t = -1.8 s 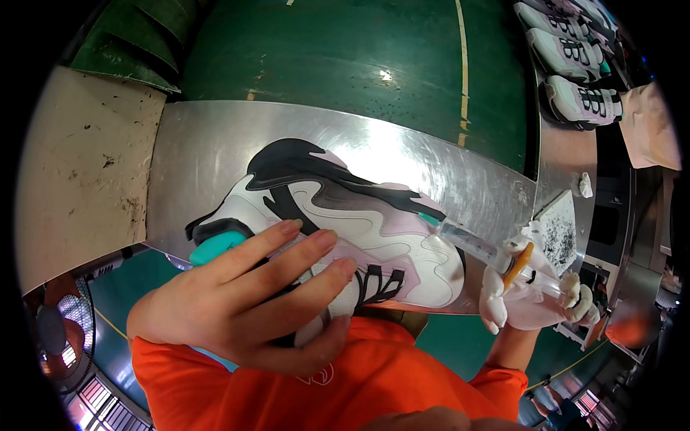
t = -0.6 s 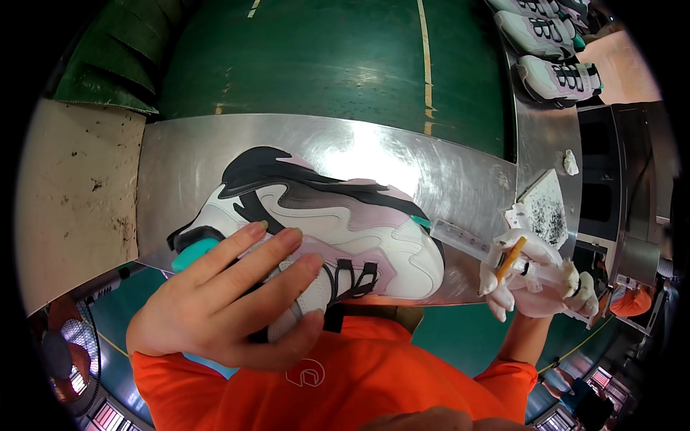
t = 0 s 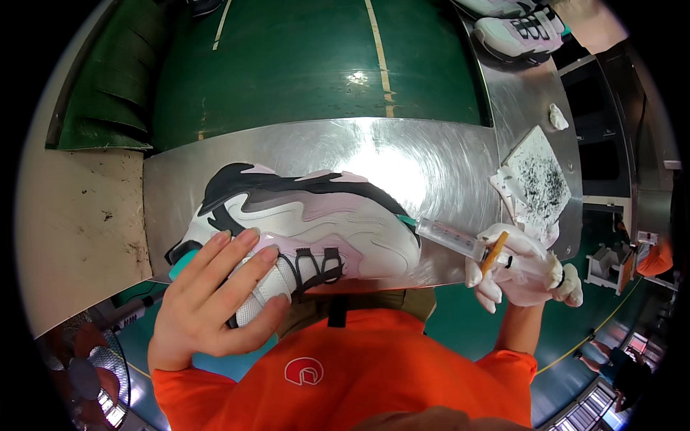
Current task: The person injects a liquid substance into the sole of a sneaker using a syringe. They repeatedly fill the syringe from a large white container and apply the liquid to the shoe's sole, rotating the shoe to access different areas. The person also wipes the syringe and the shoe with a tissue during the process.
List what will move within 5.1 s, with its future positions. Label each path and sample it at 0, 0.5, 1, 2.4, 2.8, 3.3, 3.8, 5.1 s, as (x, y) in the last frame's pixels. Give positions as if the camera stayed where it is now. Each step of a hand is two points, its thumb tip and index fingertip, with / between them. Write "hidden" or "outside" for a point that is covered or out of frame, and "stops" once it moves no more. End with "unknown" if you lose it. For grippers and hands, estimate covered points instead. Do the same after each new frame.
white, pink and black sneaker: (302, 228) (302, 244) (308, 240) (269, 226) (274, 229) (273, 228) (266, 221) (278, 233)
clear syringe with orange flange: (484, 250) (477, 270) (470, 281) (316, 67) (475, 76) (368, 94) (334, 113) (338, 59)
left hand: (266, 297)/(273, 301) (283, 317)/(296, 318) (284, 314)/(303, 316) (270, 291)/(278, 291) (268, 299)/(285, 307) (268, 294)/(283, 301) (265, 291)/(280, 295) (271, 300)/(283, 309)
right hand: (566, 284)/(469, 235) (539, 314)/(462, 247) (530, 343)/(469, 269) (334, 139)/(302, 68) (457, 141)/(462, 55) (395, 192)/(379, 71) (356, 224)/(333, 94) (343, 149)/(319, 42)

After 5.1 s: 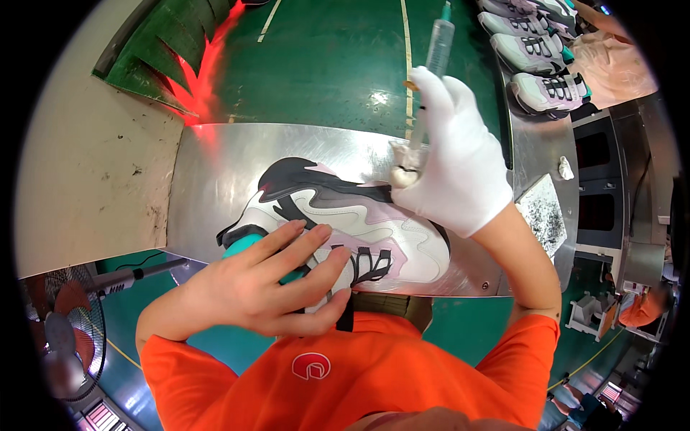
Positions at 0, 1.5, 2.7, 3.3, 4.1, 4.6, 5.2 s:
white, pink and black sneaker: (340, 223) (342, 224) (348, 226) (344, 229) (345, 229) (371, 221) (378, 220)
clear syringe with orange flange: (427, 92) (444, 168) (507, 225) (531, 237) (534, 264) (527, 276) (521, 288)
left hand: (316, 285)/(333, 293) (313, 282)/(333, 290) (317, 286)/(336, 289) (318, 295)/(332, 297) (319, 291)/(335, 292) (329, 280)/(353, 282) (332, 274)/(357, 268)
right hand: (408, 163)/(420, 74) (458, 218)/(415, 184) (488, 273)/(510, 204) (493, 283)/(544, 220) (500, 303)/(543, 249) (499, 312)/(534, 266) (531, 320)/(522, 273)

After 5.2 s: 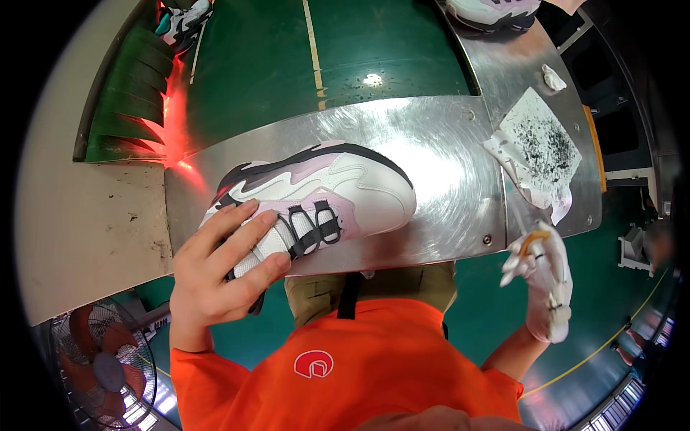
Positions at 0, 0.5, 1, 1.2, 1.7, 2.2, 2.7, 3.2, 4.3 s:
clear syringe with orange flange: (530, 239) (531, 212) (527, 221) (517, 241) (483, 216) (483, 218) (432, 110) (455, 137) (458, 127)
left hand: (275, 265)/(282, 255) (273, 259)/(283, 251) (278, 262)/(280, 249) (275, 261)/(284, 256) (274, 266)/(283, 265) (275, 267)/(284, 267) (277, 269)/(287, 264) (280, 268)/(288, 264) (274, 278)/(290, 277)
right hand: (545, 281)/(533, 219) (556, 256)/(525, 191) (494, 277)/(537, 207) (532, 264)/(523, 216) (567, 261)/(476, 194) (565, 263)/(474, 200) (456, 167)/(426, 82) (465, 175)/(455, 112) (419, 182)/(476, 100)

